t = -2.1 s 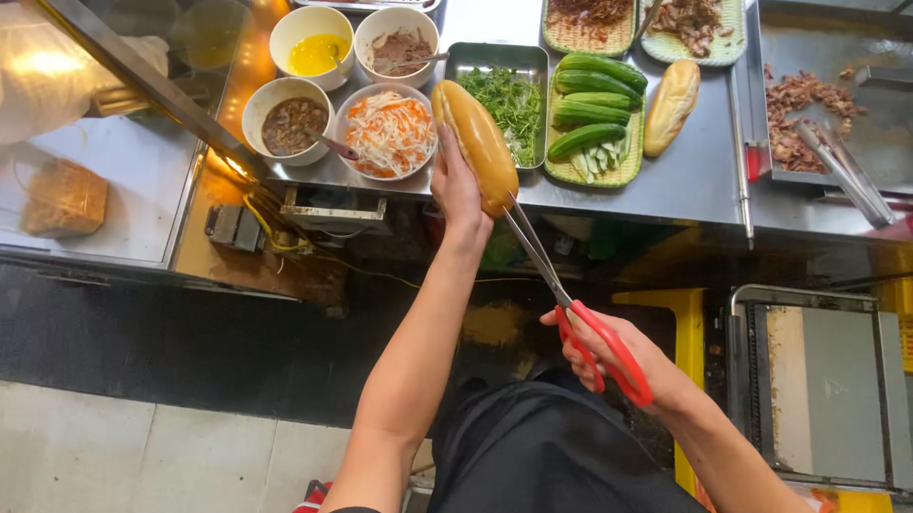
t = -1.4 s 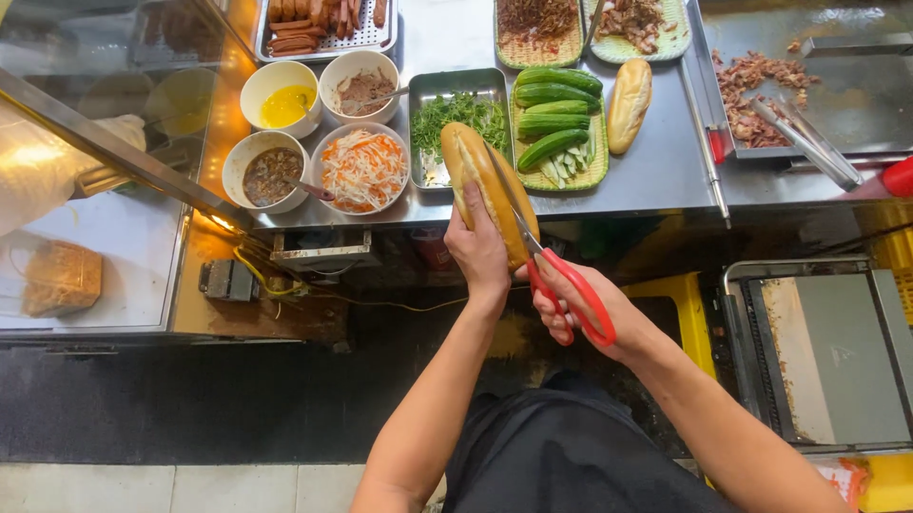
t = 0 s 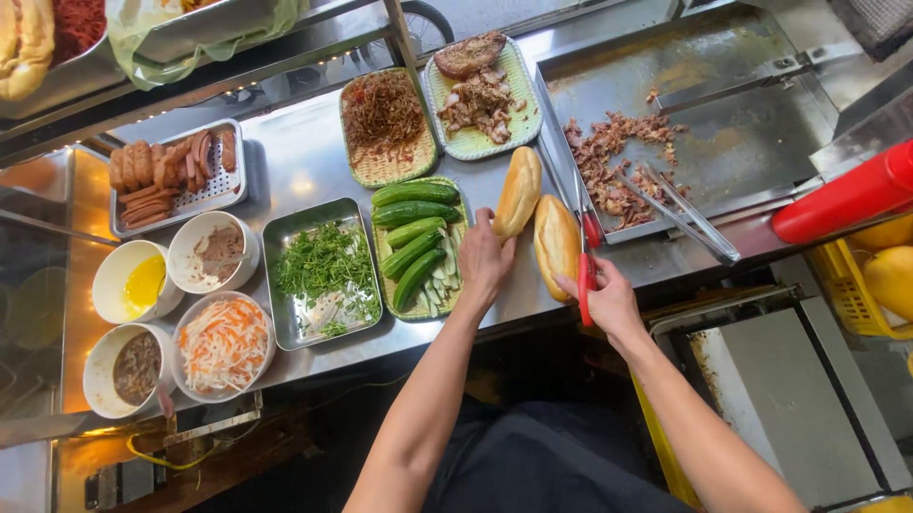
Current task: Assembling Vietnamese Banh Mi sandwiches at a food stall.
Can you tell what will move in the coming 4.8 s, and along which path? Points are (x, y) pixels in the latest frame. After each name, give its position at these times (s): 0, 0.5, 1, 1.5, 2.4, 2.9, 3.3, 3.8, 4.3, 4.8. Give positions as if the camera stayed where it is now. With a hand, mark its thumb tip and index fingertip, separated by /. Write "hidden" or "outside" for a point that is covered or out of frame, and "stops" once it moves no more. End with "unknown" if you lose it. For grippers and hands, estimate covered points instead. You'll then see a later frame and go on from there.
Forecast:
golden-brown baguette: (558, 247) (539, 202) stops
pale baguette: (516, 192) (459, 252) (407, 213) (438, 220) (438, 220) (470, 234) (428, 262) (474, 278) (486, 264) (447, 279)
red-handled scissors: (585, 249) (499, 274) (526, 322) (505, 308) (507, 306) (520, 289) (533, 284) hidden hidden hidden
left hand: (509, 240)/(488, 217) (413, 228)/(399, 214) (357, 217)/(373, 195) (399, 223)/(413, 204) (406, 230)/(410, 212) (448, 253)/(431, 228) (390, 270)/(396, 261) (476, 328)/(444, 277) (493, 311)/(454, 261) (431, 318)/(428, 282)
right hand: (559, 280)/(579, 259) (490, 299)/(493, 256) (533, 340)/(509, 341) (500, 331)/(488, 322) (517, 320)/(488, 327) (534, 285)/(497, 300) (519, 306)/(547, 276) (507, 278)/(510, 240) (495, 298)/(505, 216) (479, 292)/(447, 274)

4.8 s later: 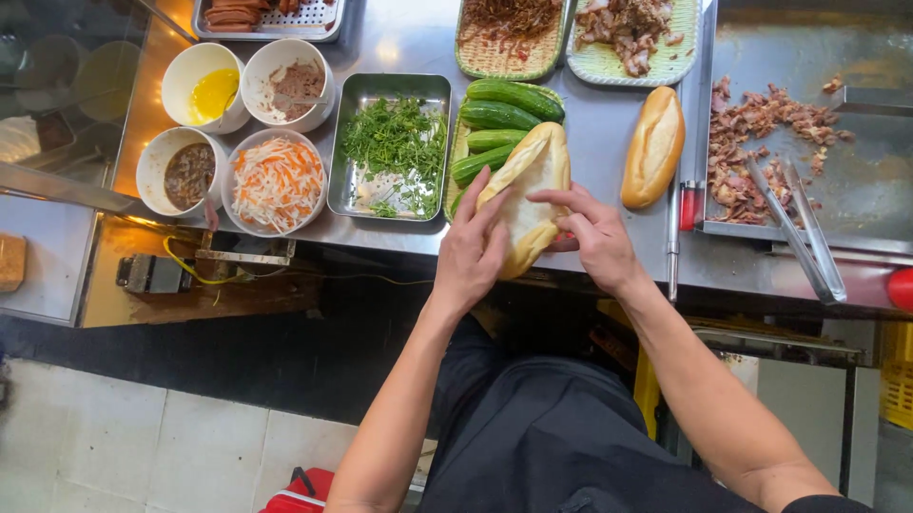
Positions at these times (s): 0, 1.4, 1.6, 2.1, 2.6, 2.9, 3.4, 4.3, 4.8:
pale baguette: (524, 197) (91, 184) (90, 185) (98, 175) (101, 167) (99, 160) (98, 128) (83, 121) (119, 123)
long metal butter spoon: hidden (185, 110) (196, 78) (181, 107) (201, 103) (164, 101) (146, 139) (128, 93) (128, 93)
left hand: (502, 231)/(516, 191) (129, 224)/(63, 192) (125, 219)/(65, 190) (136, 210)/(67, 179) (142, 203)/(67, 170) (148, 196)/(60, 162) (151, 186)/(54, 138) (141, 179)/(43, 140) (165, 177)/(78, 131)
right hand: (561, 223)/(535, 191) (190, 136)/(197, 103) (185, 68)/(203, 65) (181, 101)/(195, 102) (211, 90)/(216, 101) (192, 82)/(193, 91) (179, 129)/(181, 138) (246, 116)/(241, 78) (262, 107)/(267, 103)

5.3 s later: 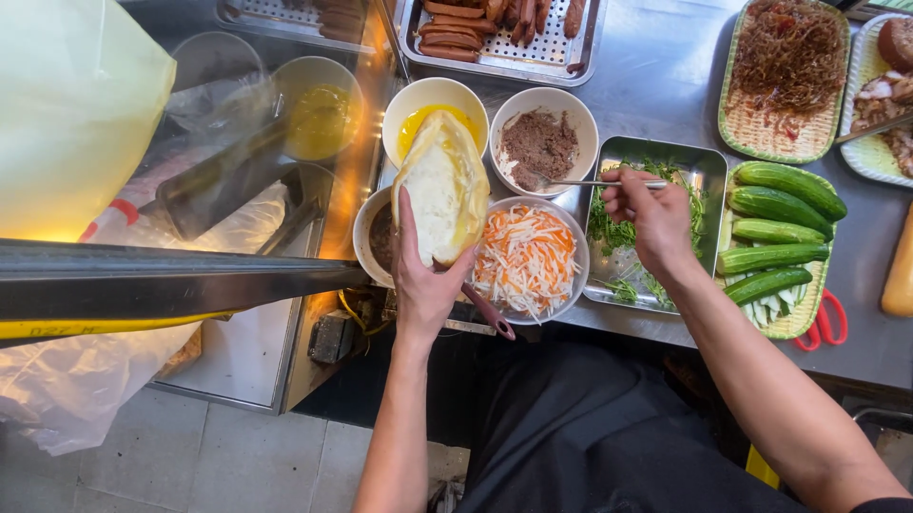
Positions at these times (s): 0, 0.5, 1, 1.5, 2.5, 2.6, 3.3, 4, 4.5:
pale baguette: (441, 187) (464, 158) (508, 173) (463, 154) (467, 197) (507, 198) (882, 293) outside outside
long metal pâté spoon: (588, 182) (522, 233) (644, 126) (526, 249) (609, 176) (620, 191) hidden hidden hidden
left hand: (474, 250)/(398, 189) (510, 228)/(423, 156) (526, 265)/(476, 188) (504, 237)/(421, 166) (499, 285)/(428, 219) (529, 295)/(456, 218) outside outside outside
right hand: (625, 174)/(605, 177) (556, 276)/(545, 254) (663, 94)/(637, 101) (561, 292)/(549, 269) (626, 167)/(613, 160) (597, 181)/(594, 156) outside outside outside

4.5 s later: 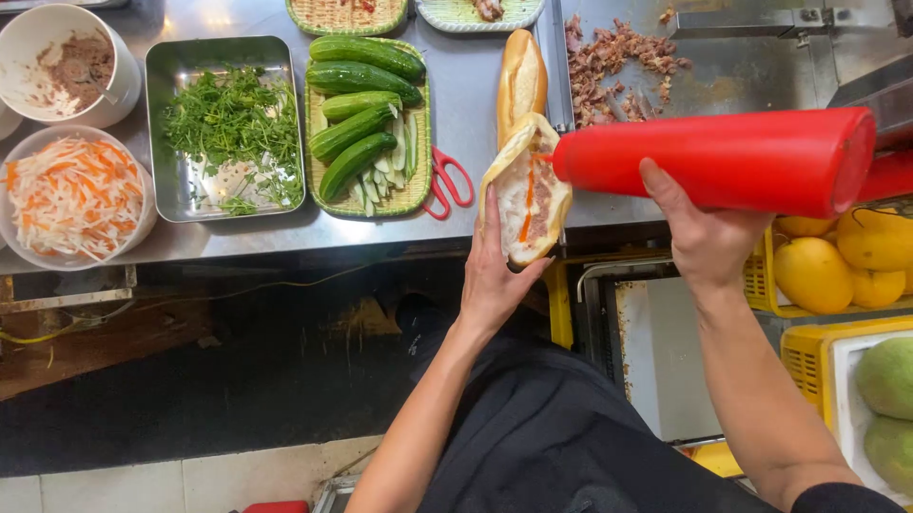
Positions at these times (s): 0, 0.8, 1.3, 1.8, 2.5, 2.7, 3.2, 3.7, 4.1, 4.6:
golden-brown baguette: (521, 80) (521, 80) (529, 79) (586, 97) (572, 138) (540, 126) (272, 128) outside outside outside
pale baguette: (526, 191) (461, 118) (442, 109) stops
red squeeze bottle: (713, 161) (769, 165) (839, 162) (876, 171) (876, 171) (876, 171) hidden hidden hidden hidden
left hand: (548, 259)/(482, 184) (495, 170)/(439, 108) (543, 115)/(506, 69) (575, 131)/(559, 81) (505, 160)/(507, 92) (491, 166)/(510, 133) (285, 197)/(247, 108) outside outside outside
right hand: (648, 186)/(682, 164) (815, 167)/(767, 153) (833, 175)/(719, 191) (714, 145)/(693, 131) (593, 165)/(619, 78) (546, 162)/(557, 94) (342, 175)/(315, 49) outside outside outside

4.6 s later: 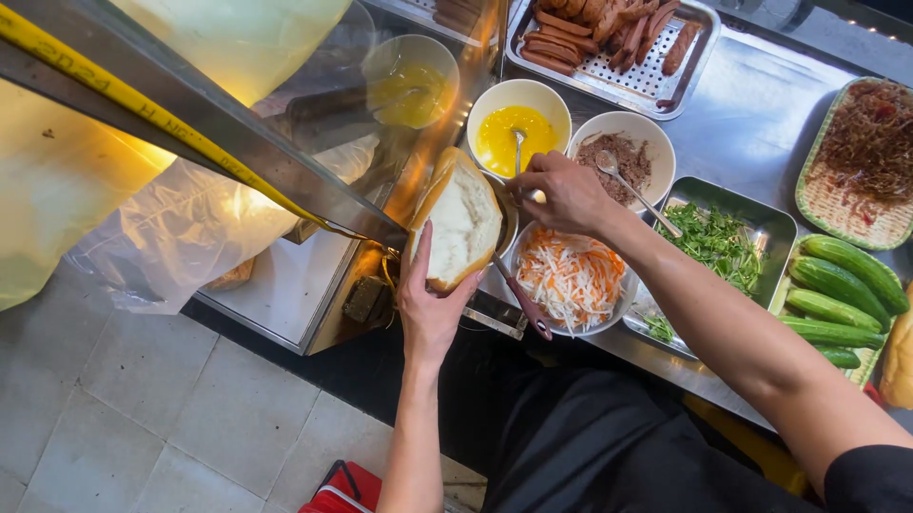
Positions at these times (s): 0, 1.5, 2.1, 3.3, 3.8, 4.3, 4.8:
golden-brown baguette: (456, 221) (473, 200) (502, 189) (529, 177) (531, 175) (533, 171) (583, 172)
long metal butter spoon: (519, 157) (542, 164) (560, 145) (570, 184) (570, 184) (570, 184) hidden
long metal pâté spoon: (639, 197) hidden hidden (652, 192) (631, 214) (625, 215) (653, 170)
left hand: (478, 275)/(426, 220) (492, 257)/(438, 189) (508, 263)/(471, 198) (532, 250)/(491, 183) (531, 247)/(494, 182) (529, 244)/(493, 174) (577, 246)/(541, 160)
right hand: (529, 203)/(510, 188) (607, 166)/(585, 163) (616, 154)/(599, 153) (668, 199)/(668, 188) (648, 228)/(641, 221) (627, 229)/(624, 219) (691, 209)/(677, 196)

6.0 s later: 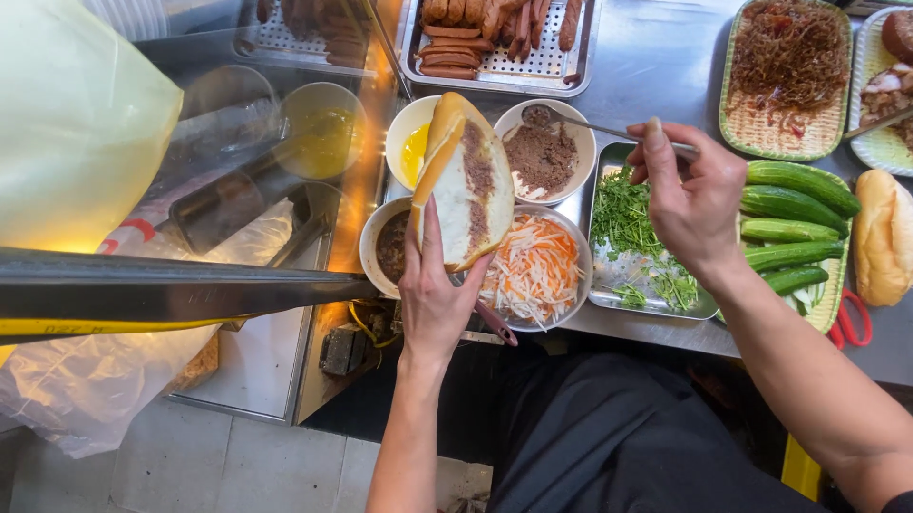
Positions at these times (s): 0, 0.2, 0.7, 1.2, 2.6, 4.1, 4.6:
golden-brown baguette: (464, 182) (517, 183) (848, 232) outside outside outside outside
long metal pâté spoon: (606, 130) (597, 171) (758, 190) hidden hidden hidden hidden
left hand: (490, 260)/(423, 196) (539, 273)/(471, 199) (814, 307)/(803, 226) outside outside outside outside
right hand: (646, 133)/(632, 131) (601, 183)/(594, 163) outside outside outside outside outside

